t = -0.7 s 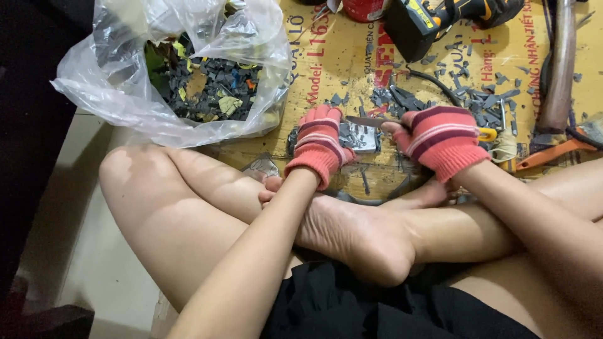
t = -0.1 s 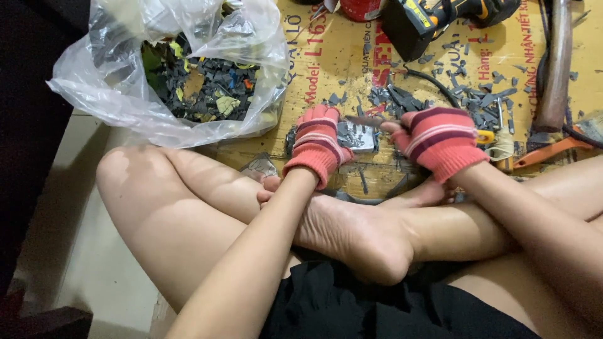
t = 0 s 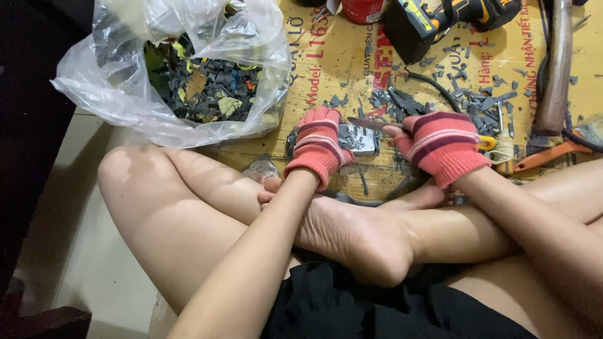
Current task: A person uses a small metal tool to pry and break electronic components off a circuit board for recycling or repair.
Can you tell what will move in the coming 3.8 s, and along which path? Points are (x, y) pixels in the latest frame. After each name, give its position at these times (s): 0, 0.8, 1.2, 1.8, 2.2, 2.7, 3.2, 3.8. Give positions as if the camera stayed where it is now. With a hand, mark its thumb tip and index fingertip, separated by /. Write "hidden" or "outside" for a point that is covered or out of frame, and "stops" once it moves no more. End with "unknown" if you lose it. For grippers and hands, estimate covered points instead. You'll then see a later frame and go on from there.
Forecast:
right hand: (393, 129)/(403, 137) (397, 127)/(408, 138) (397, 129)/(408, 138) (393, 128)/(404, 137) (391, 131)/(403, 139) (398, 129)/(403, 136) (401, 128)/(412, 137) (395, 128)/(418, 139)

